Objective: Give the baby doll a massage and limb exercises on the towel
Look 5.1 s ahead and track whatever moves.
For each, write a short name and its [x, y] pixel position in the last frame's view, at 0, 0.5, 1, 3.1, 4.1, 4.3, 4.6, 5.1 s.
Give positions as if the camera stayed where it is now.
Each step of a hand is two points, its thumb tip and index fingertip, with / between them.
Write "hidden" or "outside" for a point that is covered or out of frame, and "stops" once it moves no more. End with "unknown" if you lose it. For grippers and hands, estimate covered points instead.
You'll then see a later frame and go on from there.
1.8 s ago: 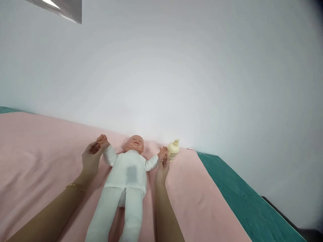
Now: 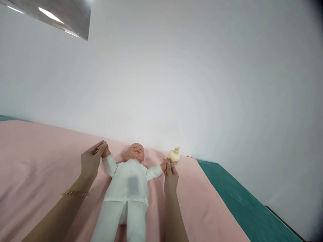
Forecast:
left hand: [106, 145]/[104, 142] [121, 146]/[120, 150] [119, 144]/[119, 148] [87, 160]/[83, 157] [120, 147]/[118, 153] [117, 145]/[116, 148] [111, 146]/[109, 147] [89, 165]/[78, 162]
right hand: [166, 161]/[166, 158] [147, 153]/[146, 155] [154, 150]/[154, 150] [172, 170]/[169, 168] [155, 153]/[152, 154] [154, 153]/[152, 154] [161, 155]/[161, 154] [171, 181]/[174, 178]

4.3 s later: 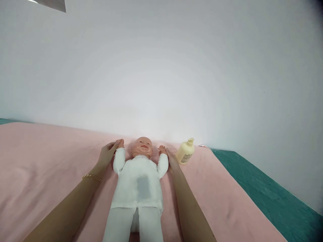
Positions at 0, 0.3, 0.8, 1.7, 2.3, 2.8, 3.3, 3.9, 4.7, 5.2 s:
baby doll in white outfit: [138, 188] [137, 189] [138, 195] [135, 197] [135, 198] [136, 200] [135, 200] [137, 191] [136, 197] [136, 197]
left hand: [120, 142]/[121, 145] [113, 143]/[112, 144] [88, 168]/[77, 165] [95, 209]/[91, 197] [93, 209]/[88, 196] [88, 206]/[80, 197] [76, 199]/[75, 191] unknown
right hand: [163, 147]/[161, 147] [171, 149]/[171, 147] [188, 181]/[190, 175] [173, 219]/[175, 207] [175, 221]/[178, 206] [178, 219]/[181, 204] [186, 203]/[183, 195] [192, 184]/[185, 182] [189, 186]/[188, 184] [192, 186]/[188, 187]

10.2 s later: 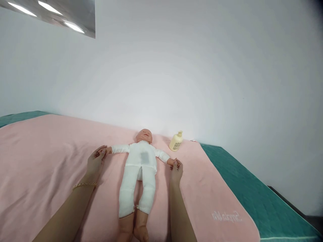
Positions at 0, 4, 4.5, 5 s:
right hand: [176, 160]/[175, 160] [178, 158]/[179, 158] [177, 159]/[177, 157] [169, 161]/[172, 158]

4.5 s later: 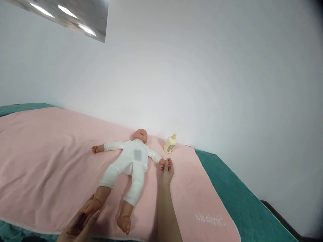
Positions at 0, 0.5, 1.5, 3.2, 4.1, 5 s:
right hand: [168, 159]/[169, 158] [159, 160]/[164, 158] [146, 161]/[146, 155] [165, 161]/[171, 157] [144, 164]/[142, 157] [169, 163]/[170, 161]

